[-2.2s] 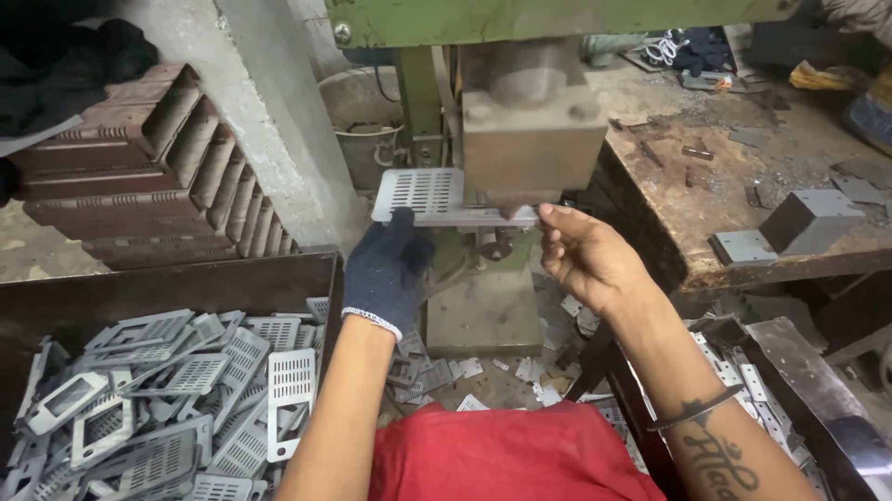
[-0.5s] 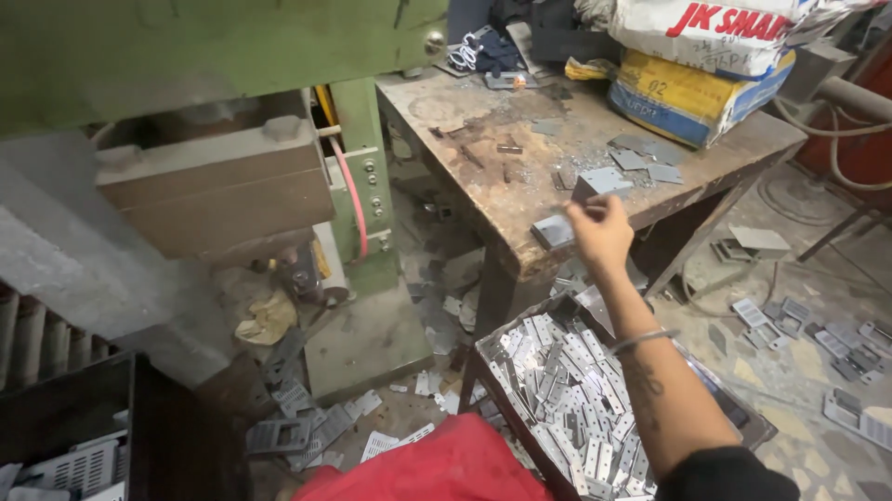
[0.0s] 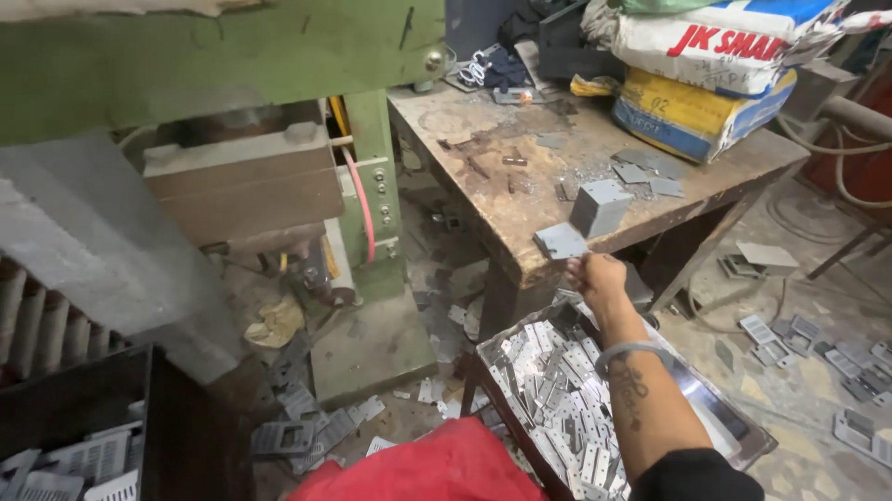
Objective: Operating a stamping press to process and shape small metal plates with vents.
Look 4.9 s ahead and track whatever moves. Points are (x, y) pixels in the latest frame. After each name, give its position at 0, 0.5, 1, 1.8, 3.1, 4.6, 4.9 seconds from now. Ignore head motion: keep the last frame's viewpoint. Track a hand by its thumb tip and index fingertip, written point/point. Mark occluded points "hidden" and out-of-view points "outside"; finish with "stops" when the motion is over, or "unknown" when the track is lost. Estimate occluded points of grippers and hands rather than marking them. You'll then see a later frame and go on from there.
vented metal plate: hidden (353, 423) (372, 361) (395, 360) (366, 364) (395, 365) (395, 363)
small square metal cover plate: (563, 241) (494, 296) (369, 394) (383, 401) (421, 407) (394, 397) (394, 396)
right hand: (586, 250)/(581, 247) (450, 340)/(438, 325) (407, 409)/(402, 381) (442, 344)/(447, 327) (437, 396)/(437, 394) (425, 370)/(424, 352) (425, 367)/(425, 350)

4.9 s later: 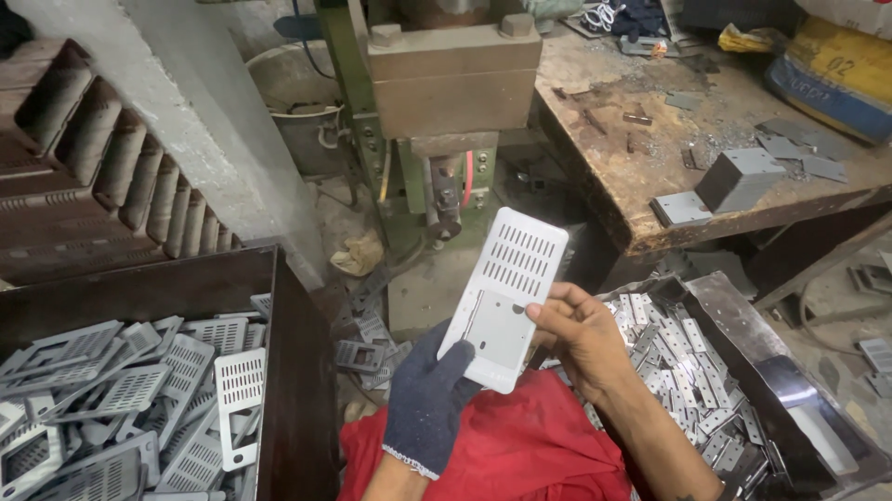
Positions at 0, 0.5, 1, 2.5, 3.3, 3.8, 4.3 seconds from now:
vented metal plate: (505, 298) (515, 265) (464, 200) (464, 189) (524, 153) hidden hidden
small square metal cover plate: (499, 328) (507, 299) (461, 210) (471, 186) (504, 163) hidden hidden
vented metal plate: (240, 405) (240, 405) (240, 405) (240, 405) (240, 405) (238, 382) (143, 303)
left hand: (461, 346)/(467, 321) (458, 312)/(470, 286) (416, 225)/(425, 214) (430, 214)/(428, 189) (255, 297)/(267, 291) (240, 389)/(207, 391) (150, 334)/(182, 327)
right hand: (533, 307)/(533, 292) (548, 273)/(547, 257) (497, 187)/(491, 179) (506, 158)/(499, 155) (535, 160)/(530, 158) unknown

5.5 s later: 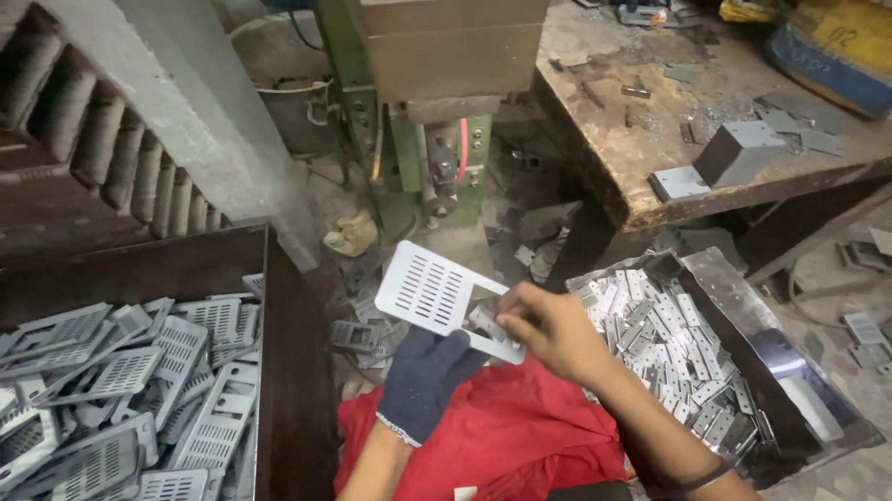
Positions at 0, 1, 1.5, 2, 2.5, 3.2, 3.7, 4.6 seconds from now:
vented metal plate: (450, 301) (455, 291) (430, 266) (435, 265) (432, 250) (423, 138) (415, 144) (438, 142)
small metal hinge: (486, 321) (484, 329) (465, 289) (473, 284) (472, 268) (460, 153) (463, 159) (472, 157)
left hand: (459, 337)/(459, 310) (455, 330)/(456, 308) (427, 303)/(430, 278) (415, 296)/(428, 282) (415, 283)/(424, 274) (407, 152)/(415, 158) (400, 157)/(407, 158) (373, 160)/(378, 153)
right hand: (504, 321)/(505, 314) (497, 338)/(498, 326) (510, 314)/(503, 302) (521, 308)/(517, 296) (524, 289)/(519, 279) (513, 150)/(514, 149) (505, 152)/(508, 155) (532, 149)/(529, 153)

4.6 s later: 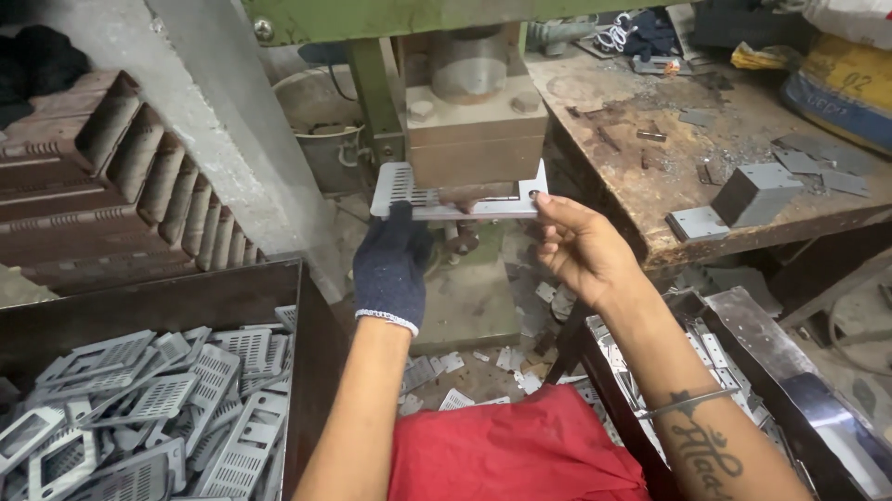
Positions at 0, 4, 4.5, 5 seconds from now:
vented metal plate: (459, 193) (214, 385) (313, 336) (291, 352)
small metal hinge: (491, 206) (207, 412) (305, 364) hidden
small square metal cover plate: (697, 221) hidden (286, 392) (282, 412)
left hand: (400, 209)/(404, 202) (220, 454)/(217, 417) (290, 407)/(304, 379) (283, 425)/(302, 388)
right hand: (546, 198)/(544, 201) (561, 264)/(581, 229) (360, 391)/(358, 324) (473, 345)/(482, 292)

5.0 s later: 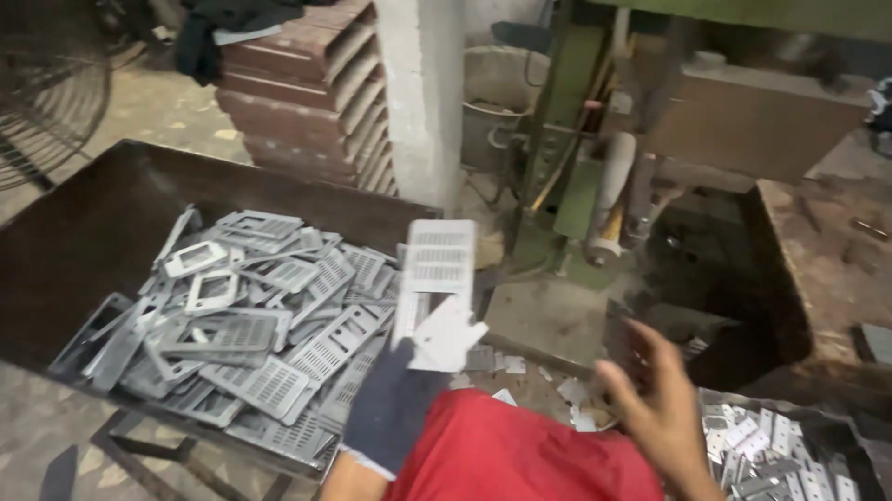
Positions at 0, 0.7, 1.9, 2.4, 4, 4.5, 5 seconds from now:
vented metal plate: (436, 292) (459, 304) (697, 445) (670, 458) hidden (655, 441) (685, 431)
small metal hinge: hidden hidden hidden (639, 457) hidden (625, 441) (629, 430)
small square metal cover plate: (446, 337) (464, 352) (688, 481) (658, 492) hidden (644, 476) (676, 468)
left hand: (408, 349)/(431, 327) (476, 445)/(491, 426) (651, 474)/(666, 464) (619, 484)/(638, 471) unknown
right hand: (600, 368)/(630, 322) outside (790, 500)/(788, 486) outside outside outside outside/(822, 497)

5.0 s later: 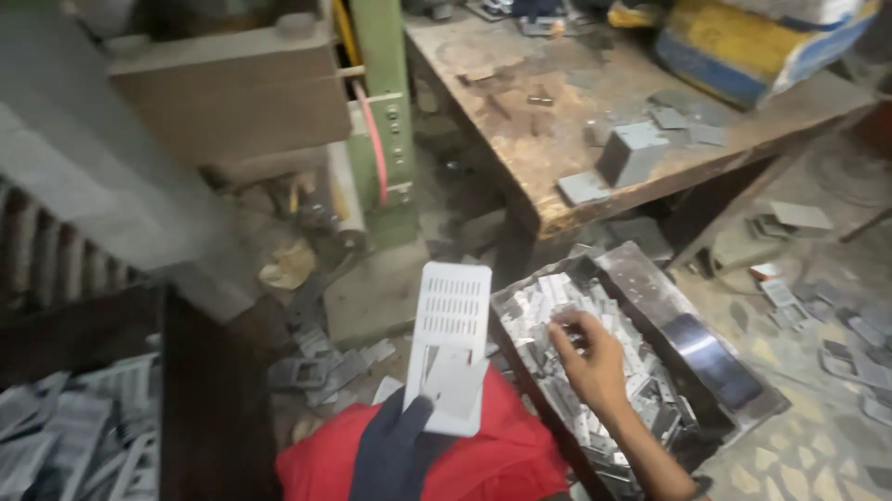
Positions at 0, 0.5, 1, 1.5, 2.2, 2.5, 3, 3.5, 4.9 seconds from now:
vented metal plate: (449, 347) (419, 346) (410, 339) (412, 333) (323, 224) (316, 226) (317, 221) (320, 225) hidden
small metal hinge: (413, 376) (394, 371) (384, 366) (384, 362) hidden hidden hidden hidden hidden
small square metal cover plate: (456, 381) (422, 377) (411, 373) (412, 369) (332, 235) (323, 230) (323, 221) (327, 224) hidden
left hand: (422, 405)/(436, 380) (391, 407)/(404, 384) (381, 403)/(391, 382) (379, 399)/(388, 376) (293, 267)/(303, 258) (280, 259)/(294, 247) (288, 279)/(283, 243) (295, 276)/(282, 242) (132, 481)/(117, 475)
right hand: (552, 338)/(555, 322) (441, 352)/(437, 341) (435, 350)/(428, 339) (436, 346)/(426, 329) (362, 202)/(362, 198) (352, 195)/(357, 192) (355, 190)/(354, 185) (357, 190)/(344, 181) unknown

